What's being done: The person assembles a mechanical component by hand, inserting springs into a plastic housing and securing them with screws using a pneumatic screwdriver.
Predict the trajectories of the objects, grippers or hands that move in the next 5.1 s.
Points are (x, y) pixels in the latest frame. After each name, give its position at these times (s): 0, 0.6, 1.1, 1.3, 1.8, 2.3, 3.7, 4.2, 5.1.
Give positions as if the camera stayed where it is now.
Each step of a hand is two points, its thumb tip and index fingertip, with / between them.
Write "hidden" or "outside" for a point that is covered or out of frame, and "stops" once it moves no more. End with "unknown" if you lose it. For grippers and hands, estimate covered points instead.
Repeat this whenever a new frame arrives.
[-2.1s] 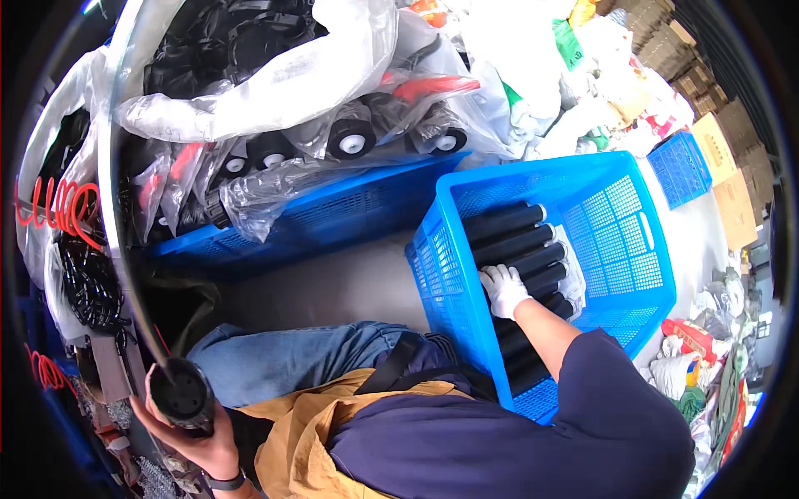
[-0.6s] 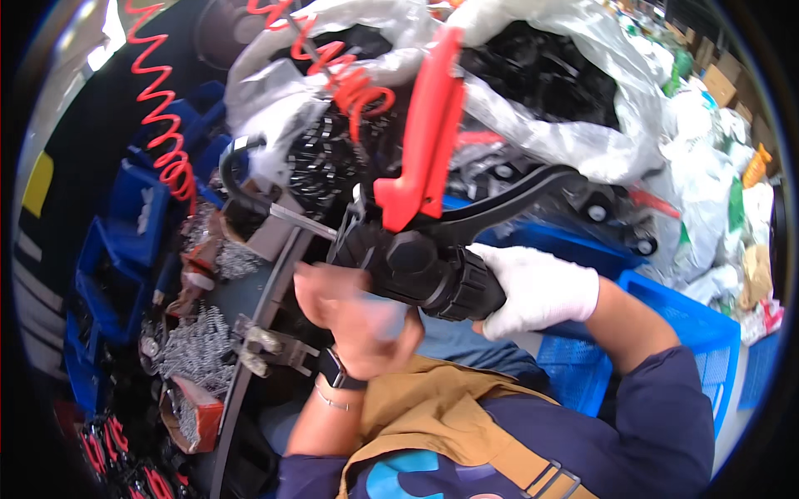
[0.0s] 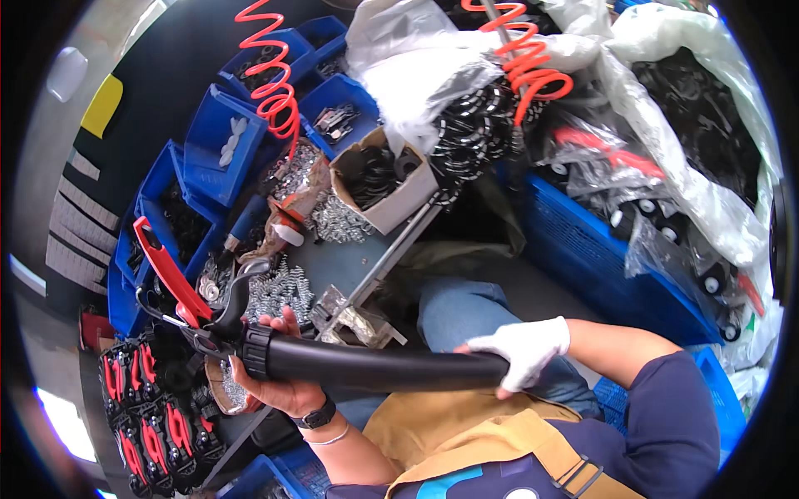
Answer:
black and red caulking gun handle: (215, 334) (156, 395) (185, 382) (192, 390) (192, 388) (146, 323) (393, 344) outside (675, 136)
black barrel tube: (381, 367) (337, 349) (371, 379) (376, 399) (357, 381) (225, 460) (319, 462) (505, 180) (588, 245)
black ribbed end cap: hidden hidden (514, 345) (524, 360) (496, 327) outside hidden (480, 290) (516, 295)
clear plastic bag: hidden hidden hidden hidden hidden hidden hidden (371, 67) (417, 84)
left hand: (228, 361)/(255, 324) (177, 408)/(177, 363) (195, 403)/(210, 369) (196, 407)/(213, 376) (198, 402)/(210, 379) (171, 398)/(187, 351) (376, 404)/(340, 347) (335, 61)/(332, 29) (399, 138)/(410, 124)
right hand: (499, 380)/(455, 342) (440, 259)/(445, 240) (521, 374)/(510, 330) (526, 374)/(526, 376) (515, 381)/(491, 316) (421, 375)/(405, 333) (345, 305)/(343, 291) (469, 266)/(482, 217) (528, 295)/(545, 239)

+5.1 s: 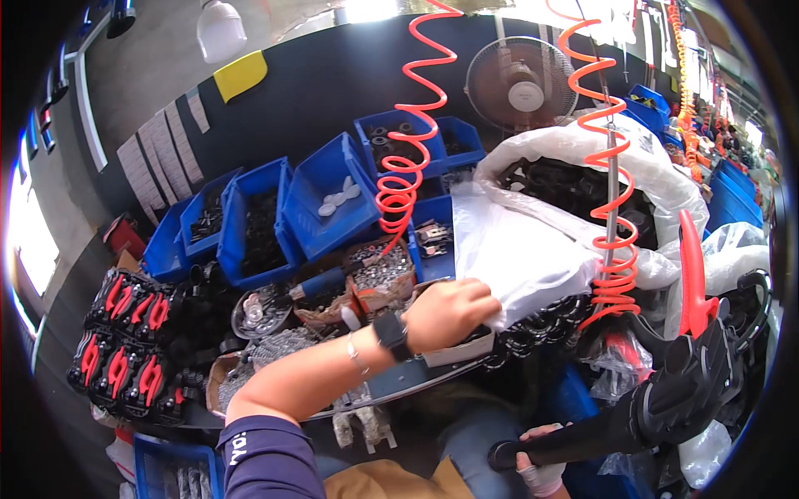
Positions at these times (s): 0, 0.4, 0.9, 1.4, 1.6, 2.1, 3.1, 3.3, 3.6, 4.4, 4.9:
black and red caulking gun handle: (699, 368) (606, 269) (498, 299) (592, 171) (585, 166) (200, 331) (248, 489) stops
black barrel tube: (581, 439) (581, 454) (535, 436) (566, 457) (555, 414) (235, 467) outside outside stops
black ribbed end cap: (503, 455) outside outside outside hidden hidden hidden hidden hidden hidden hidden
clear plastic bag: (518, 262) (501, 242) (508, 387) (543, 271) (553, 365) (204, 407) outside stops
left hand: (482, 304)/(496, 298) (446, 232)/(483, 177) outside (479, 417)/(477, 413) outside (264, 457)/(251, 436) outside outside outside outside outside
right hand: (512, 460)/(550, 422) outside/(554, 472) outside/(563, 461) (581, 493)/(556, 451) (582, 487)/(569, 441) (295, 476)/(273, 454) outside outside stops

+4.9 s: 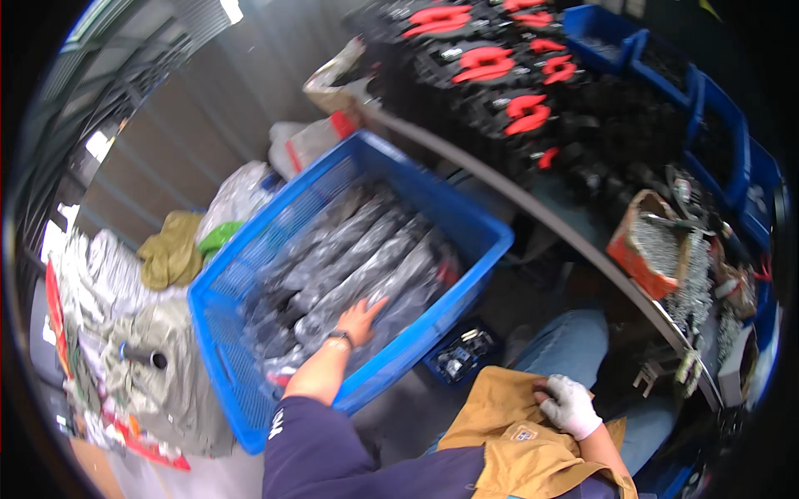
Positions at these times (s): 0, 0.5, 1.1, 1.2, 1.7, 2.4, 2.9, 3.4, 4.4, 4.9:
black and red caulking gun handle: hidden (532, 1) (510, 10) (514, 10) (583, 78) (728, 334) (716, 332) (720, 341) (720, 344) (722, 287)
left hand: (369, 332)/(384, 299) (459, 177)/(463, 166) (517, 33)/(522, 24) (519, 29)/(524, 19) (615, 114)/(575, 39) (681, 374)/(688, 320) (686, 344)/(683, 313) (691, 338)/(690, 325) (695, 343)/(689, 331) (715, 291)/(705, 261)
right hand: (539, 399)/(539, 388) (539, 391)/(533, 379) (578, 399)/(582, 392) (579, 400)/(575, 397) (636, 415)/(627, 407) (711, 305)/(718, 301) (711, 350)/(708, 341) (720, 308)/(721, 308) (718, 307)/(721, 306) (725, 304)/(717, 306)

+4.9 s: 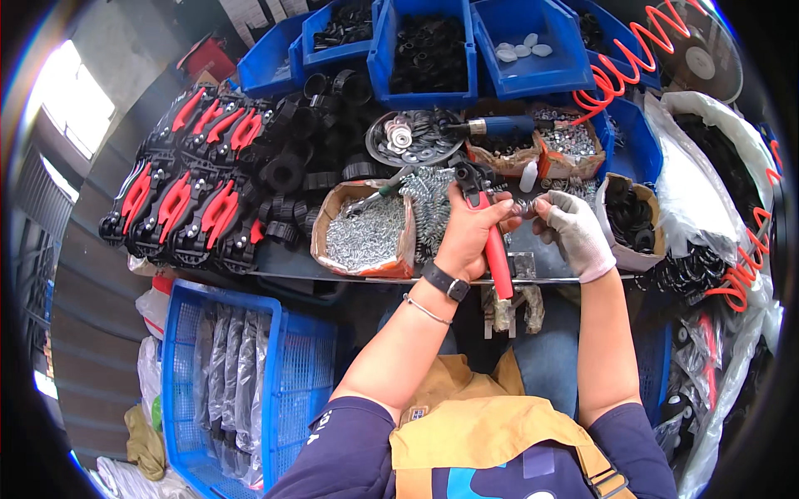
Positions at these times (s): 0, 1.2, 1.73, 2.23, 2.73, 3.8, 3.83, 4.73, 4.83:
black and red caulking gun handle: (481, 212) (490, 227) (518, 296) (511, 274) (498, 268) (525, 312) (522, 311) (527, 376) (536, 368)
wide steel coil spring: (527, 207) hidden (549, 296) hidden hidden hidden hidden hidden hidden
metal release plate: hidden hidden hidden hidden hidden (564, 346) (562, 348) (547, 377) (553, 367)
left hand: (506, 203)/(475, 181) (490, 205)/(486, 194) (529, 328)/(517, 283) (478, 269)/(508, 248) (469, 279)/(497, 249) (536, 331)/(524, 297) (536, 332)/(524, 297) (538, 391)/(559, 354) (543, 382)/(558, 352)
right hand: (539, 202)/(532, 210) (539, 244)/(543, 231) (544, 318)/(559, 289) (634, 151)/(635, 153) (628, 185)/(627, 183) (571, 341)/(559, 346) (569, 344)/(558, 347) (561, 385)/(561, 359) (565, 379)/(566, 354)

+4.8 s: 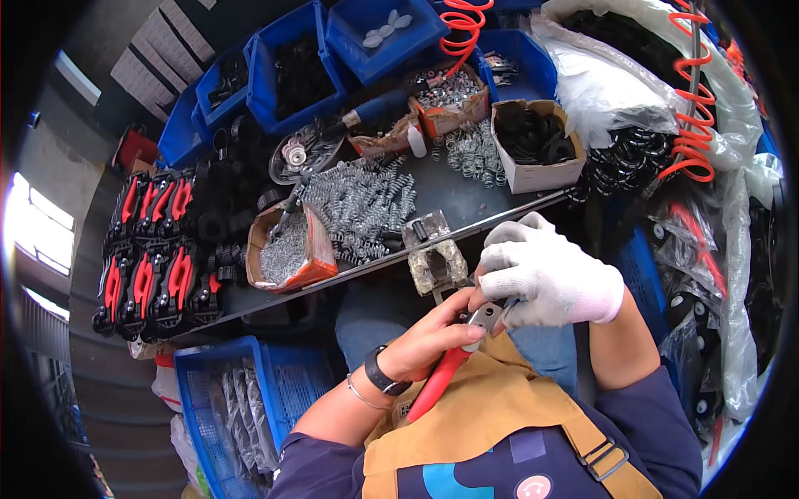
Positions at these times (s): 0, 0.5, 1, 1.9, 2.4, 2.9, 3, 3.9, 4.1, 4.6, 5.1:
black and red caulking gun handle: (472, 324) (392, 232) (414, 237) (440, 259) (374, 252) (251, 271) (236, 290) (318, 186) (361, 168) (335, 259) (472, 304)
metal release plate: (486, 318) (375, 221) (402, 221) (432, 223) (391, 246) (277, 293) (267, 308) (341, 250) (410, 246) (373, 322) hidden
steel push rod with hooked end: hidden (691, 93) (692, 75) (739, 299) (556, 267) (329, 341) (312, 347) (394, 335) (430, 343) (425, 319) (470, 278)
left hand: (478, 337)/(497, 301) (373, 230)/(388, 201) (407, 234)/(407, 199) (436, 241)/(428, 205) (392, 267)/(372, 230) (265, 323)/(247, 262) (228, 328)/(237, 279) (344, 242)/(275, 203) (385, 239)/(314, 234) (355, 353)/(319, 355) (480, 367)/(507, 357)
right hand: (504, 327)/(488, 301) (665, 193)/(671, 176) (659, 162)/(657, 143) unknown

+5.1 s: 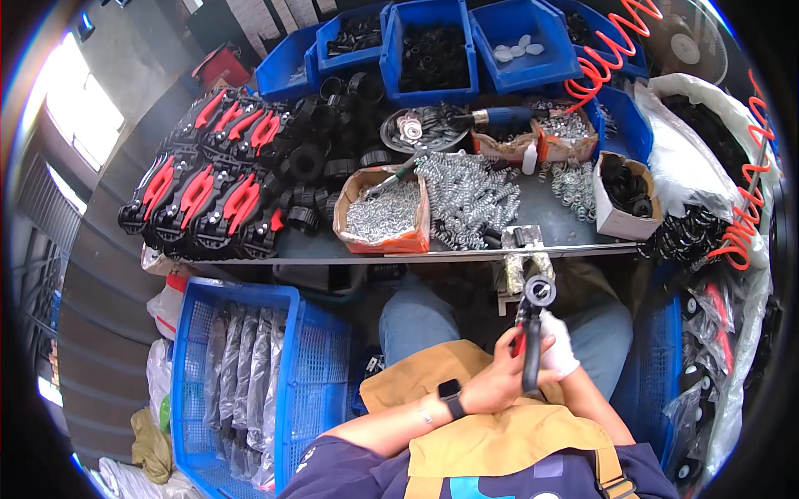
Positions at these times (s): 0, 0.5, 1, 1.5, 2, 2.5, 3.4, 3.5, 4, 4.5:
black and red caulking gun handle: (534, 318) (530, 304) (531, 294) stops
steel push rod with hooked end: (541, 293) (534, 280) (534, 272) stops
narrow steel coil spring: hidden (506, 210) (523, 204) (525, 275) hidden hidden hidden hidden hidden hidden
black ribbed collar ring: hidden hidden hidden (365, 101) (437, 230) (469, 253) (533, 276) stops
flat black washer: hidden hidden hidden hidden (632, 187) (535, 270) hidden hidden hidden hidden
small white glue bottle: (529, 158) (529, 158) (529, 158) (529, 158) (529, 158) (529, 158) (535, 155) (535, 155) (531, 155) (557, 167)
left hand: (526, 378)/(560, 371) (527, 362)/(551, 350) (376, 148)/(365, 143) (352, 97)/(350, 101) (399, 221)/(427, 209) (462, 261)/(430, 233) (415, 77)/(406, 73) (424, 68)/(411, 65) (460, 76)/(450, 67) (406, 55)/(398, 53)
right hand: (529, 326)/(527, 312) (520, 217)/(512, 206) (530, 212)/(521, 196) (533, 290)/(529, 264) (641, 205)/(636, 201) (553, 281)/(552, 271) (532, 166)/(543, 158) (532, 167)/(545, 157) (530, 171)/(540, 153) (546, 183)/(554, 168)

